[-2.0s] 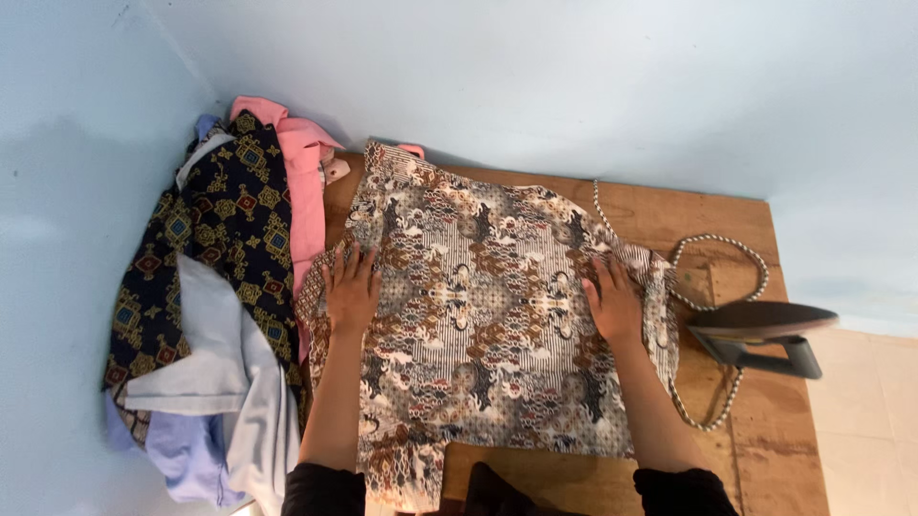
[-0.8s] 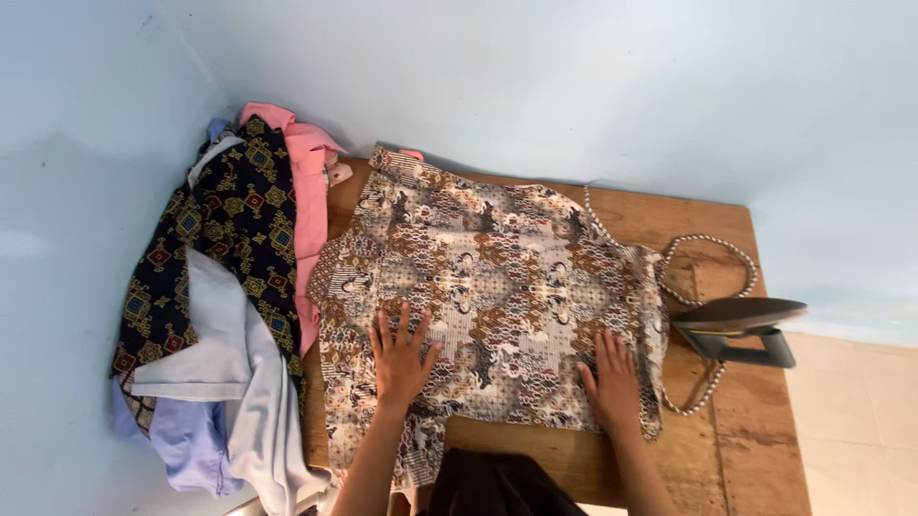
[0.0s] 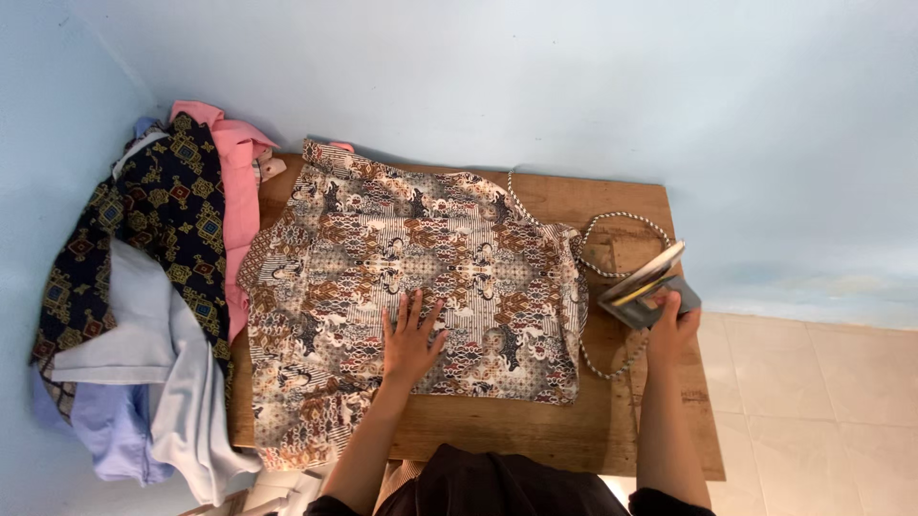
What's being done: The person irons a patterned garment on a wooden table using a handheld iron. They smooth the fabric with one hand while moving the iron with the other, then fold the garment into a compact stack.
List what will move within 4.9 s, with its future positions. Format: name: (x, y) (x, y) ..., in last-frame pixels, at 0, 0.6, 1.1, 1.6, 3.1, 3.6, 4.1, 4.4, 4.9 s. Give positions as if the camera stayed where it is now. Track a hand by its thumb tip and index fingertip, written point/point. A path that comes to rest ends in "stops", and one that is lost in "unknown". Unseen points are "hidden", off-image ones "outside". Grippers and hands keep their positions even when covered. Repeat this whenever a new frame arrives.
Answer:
grey clothes iron: (648, 290) (494, 332) (557, 309) (508, 308) (535, 332) (534, 364) (562, 366) (508, 351) (428, 362)
left hand: (446, 330)/(441, 299) (402, 318)/(401, 296) (411, 316)/(405, 297) (411, 316)/(405, 296) (394, 321)/(380, 298) (364, 344)/(347, 316) (361, 345)/(344, 318) (359, 345)/(342, 318) (309, 342)/(286, 317)
right hand: (674, 292)/(674, 288) (487, 324)/(504, 314) (552, 292)/(559, 291) (491, 312)/(507, 296) (515, 326)/(537, 315) (523, 380)/(540, 355) (555, 392)/(568, 363) (493, 358)/(519, 340) (414, 374)/(436, 350)

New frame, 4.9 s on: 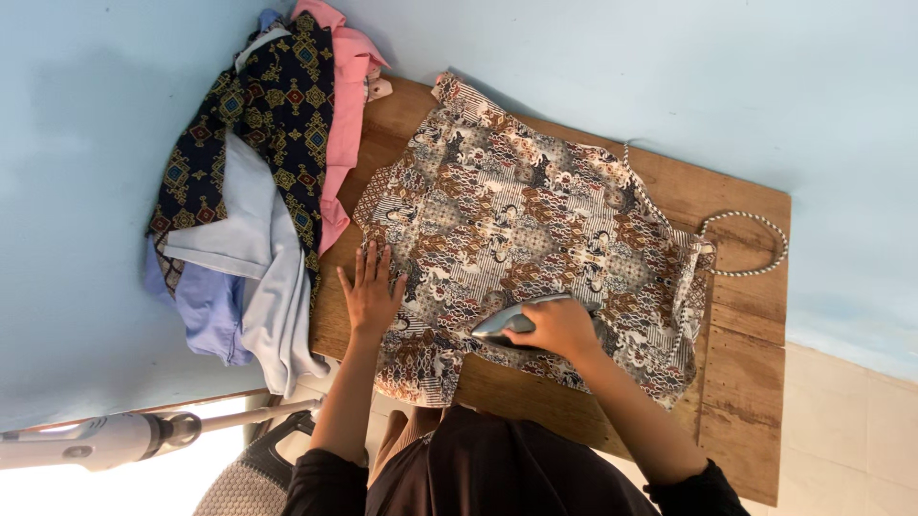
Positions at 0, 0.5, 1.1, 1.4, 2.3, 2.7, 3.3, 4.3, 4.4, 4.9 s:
grey clothes iron: (525, 324) (486, 306) (466, 289) (466, 273) (449, 255) (426, 249) (421, 252) (476, 260) (472, 261) (508, 311)
black and white braided iron cord: (703, 258) (698, 258) (685, 252) (677, 256) (671, 254) (655, 252) (654, 253) (661, 262) stops
left hand: (404, 275)/(386, 246) (392, 273)/(384, 245) (375, 274)/(366, 248) (376, 275)/(366, 249) (364, 284)/(352, 255) (363, 288)/(349, 253) (365, 287)/(361, 261) stops
right hand: (507, 332)/(528, 314) (469, 314)/(483, 297) (448, 295)/(470, 279) (449, 269)/(472, 253) (436, 246)/(456, 238) (402, 241)/(427, 230) (401, 245)/(421, 230) (454, 252)/(480, 250) (453, 251)/(481, 249) (495, 317)/(499, 304)

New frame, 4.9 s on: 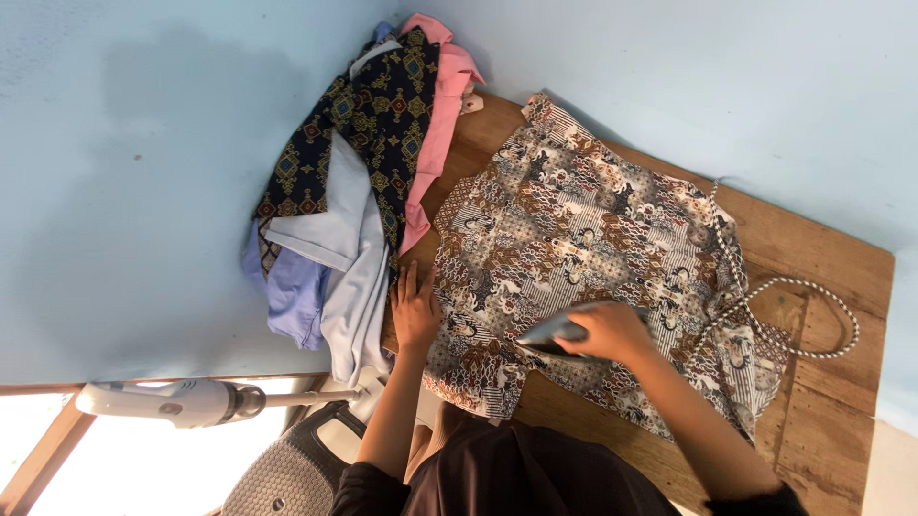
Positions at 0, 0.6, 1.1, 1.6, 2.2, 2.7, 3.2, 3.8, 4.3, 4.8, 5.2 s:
grey clothes iron: (571, 337) (571, 337) (708, 387) (535, 305) (541, 308) (668, 353) (659, 385) (818, 395) (807, 384) (875, 343) (868, 322)
black and white braided iron cord: (747, 305) (754, 318) (772, 336) (752, 328) (749, 330) (757, 333) (784, 335) (821, 340) (830, 333) (817, 313) (891, 303)
left hand: (430, 294)/(431, 266) (492, 284)/(490, 255) (482, 283)/(481, 264) (478, 242)/(480, 217) (500, 260)/(505, 235) (506, 271)/(513, 245) (575, 306)/(581, 278) (583, 310)/(589, 281) (630, 278)/(624, 261) (741, 228)/(716, 231) (803, 201)/(801, 203)
right hand: (558, 341)/(562, 329) (553, 335)/(573, 332) (710, 356)/(733, 373) (520, 291)/(539, 292) (525, 297)/(543, 294) (676, 331)/(692, 349) (638, 391)/(659, 387) (815, 363)/(847, 392) (803, 359)/(829, 377) (875, 319)/(904, 349) (871, 305)/(896, 324)

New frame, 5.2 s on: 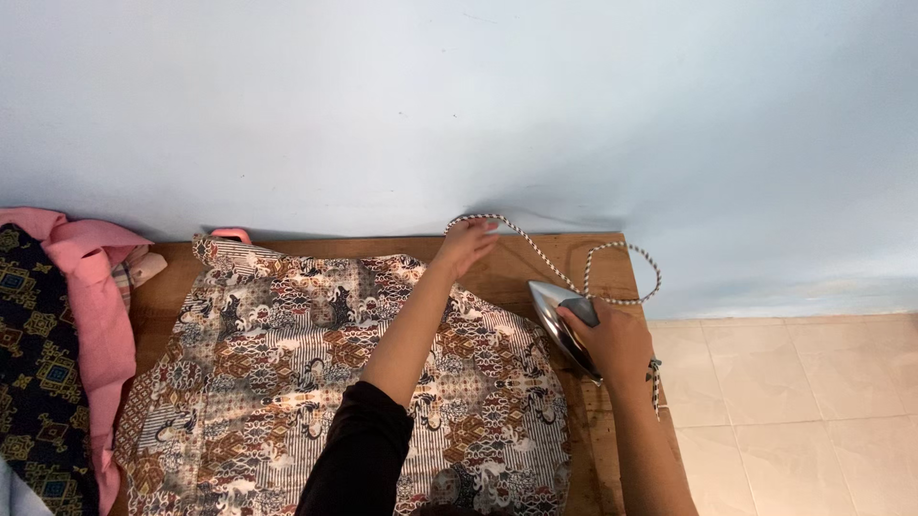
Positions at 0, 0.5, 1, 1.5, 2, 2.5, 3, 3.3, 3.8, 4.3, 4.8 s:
grey clothes iron: (569, 324) (565, 326) (567, 324) (573, 325) (541, 343) (512, 418) (501, 447) (523, 480) (533, 410) (487, 466) (425, 469)
brown and white patterned shirt: (344, 394) (348, 401) (347, 401) (344, 397) (345, 397) (363, 399) (363, 396) (369, 394) (345, 431) (354, 443) (381, 419)
black and white braided iron cord: (587, 287) (585, 290) (585, 291) (576, 288) (576, 302) (573, 315) (564, 325) (566, 334) (564, 350) (552, 347) (536, 355)
left hand: (489, 219)/(493, 217) (486, 311)/(469, 283) (504, 284)/(500, 274) (499, 286)/(487, 272) (474, 326)/(457, 296) (311, 426)/(281, 402) (282, 460)/(254, 432) (285, 464)/(256, 437) outside/(557, 482) outside (201, 472)/(180, 441)
right hand: (559, 311)/(592, 310) (552, 310)/(588, 312) (558, 310)/(593, 315) (563, 310)/(594, 314) (534, 340)/(561, 333) (494, 425)/(521, 404) (483, 453)/(512, 436) (508, 492)/(531, 462) (516, 408)/(549, 384) (468, 475)/(499, 448) (413, 486)/(423, 448)

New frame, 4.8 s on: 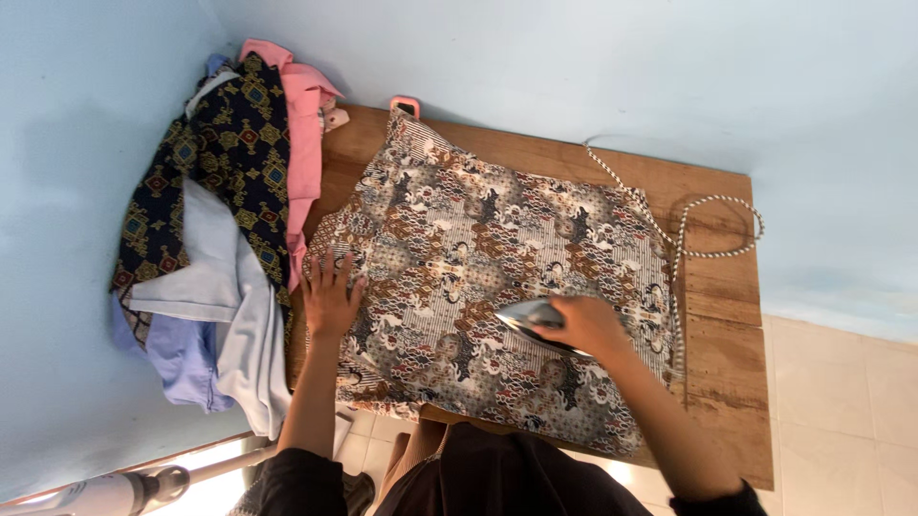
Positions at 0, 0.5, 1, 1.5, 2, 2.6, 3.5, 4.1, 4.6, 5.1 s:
grey clothes iron: (545, 324) (534, 311) (416, 288) (424, 287) (549, 312) (554, 342) (517, 333) (595, 356) (630, 377) (619, 302)
brown and white patterned shirt: (492, 294) (485, 293) (486, 286) (485, 287) (486, 290) (486, 288) (489, 287) (482, 288) (477, 309) (477, 306)
black and white braided iron cord: (678, 251) (651, 245) (630, 259) (627, 263) (634, 266) (634, 263) (641, 267) (657, 272) (656, 288) (660, 271)
left hand: (362, 279)/(349, 252) (359, 277)/(346, 250) (345, 274)/(339, 248) (345, 274)/(342, 248) (348, 274)/(343, 248) (417, 289)/(411, 261) (420, 290)/(414, 261) (419, 297)/(413, 267) (410, 325)/(402, 292) (420, 271)/(415, 254)
right hand: (534, 332)/(544, 310) (527, 309)/(546, 298) (400, 291)/(422, 272) (408, 284)/(432, 271) (539, 303)/(569, 303) (540, 350)/(562, 334) (507, 338)/(525, 320) (586, 351)/(614, 347) (622, 373)/(646, 368) (609, 311)/(639, 299)

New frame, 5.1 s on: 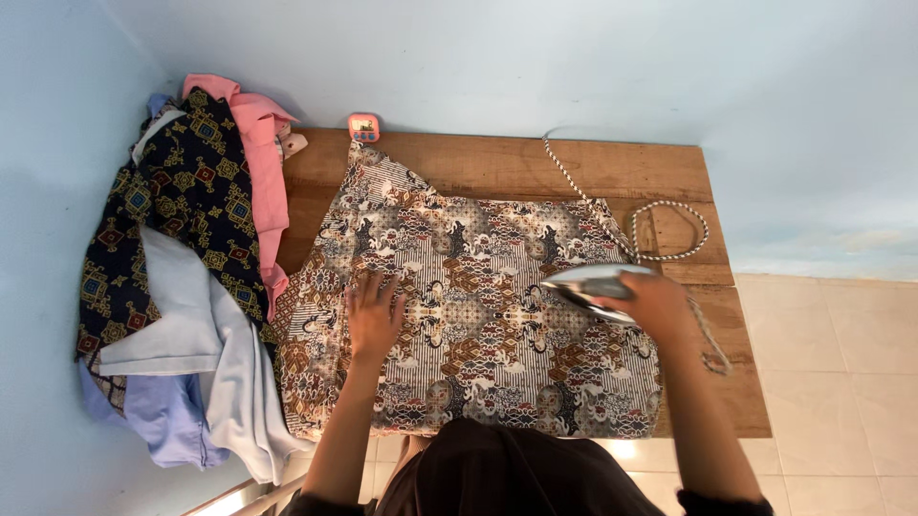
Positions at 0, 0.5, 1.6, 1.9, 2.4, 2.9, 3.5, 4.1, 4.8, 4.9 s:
grey clothes iron: (602, 291) (594, 268) (544, 271) (468, 268) (400, 266) (399, 253) (389, 226) (389, 258) (559, 266) (551, 268)
brown and white patterned shirt: (465, 318) (468, 310) (460, 306) (468, 309) (462, 304) (458, 296) (458, 292) (454, 294) (459, 309) (459, 310)
black and white braided iron cord: (637, 254) (650, 239) (637, 231) (622, 230) (598, 221) (588, 213) (584, 212) (580, 212) (608, 221) (607, 221)
left hand: (402, 293)/(393, 277) (415, 285)/(403, 257) (403, 252)/(381, 225) (329, 268)/(312, 244) (323, 268)/(320, 243) (321, 265)/(317, 241) (319, 264)/(316, 240) (321, 265)/(317, 240) (328, 270)/(323, 243) (341, 272)/(338, 242)
right hand: (595, 302)/(621, 284) (580, 272)/(606, 256) (531, 279)/(550, 262) (463, 272)/(463, 258) (389, 266)/(402, 249) (391, 253)/(401, 234) (379, 224)/(396, 209) (381, 268)/(404, 248) (549, 279)/(567, 257) (544, 278)/(563, 255)

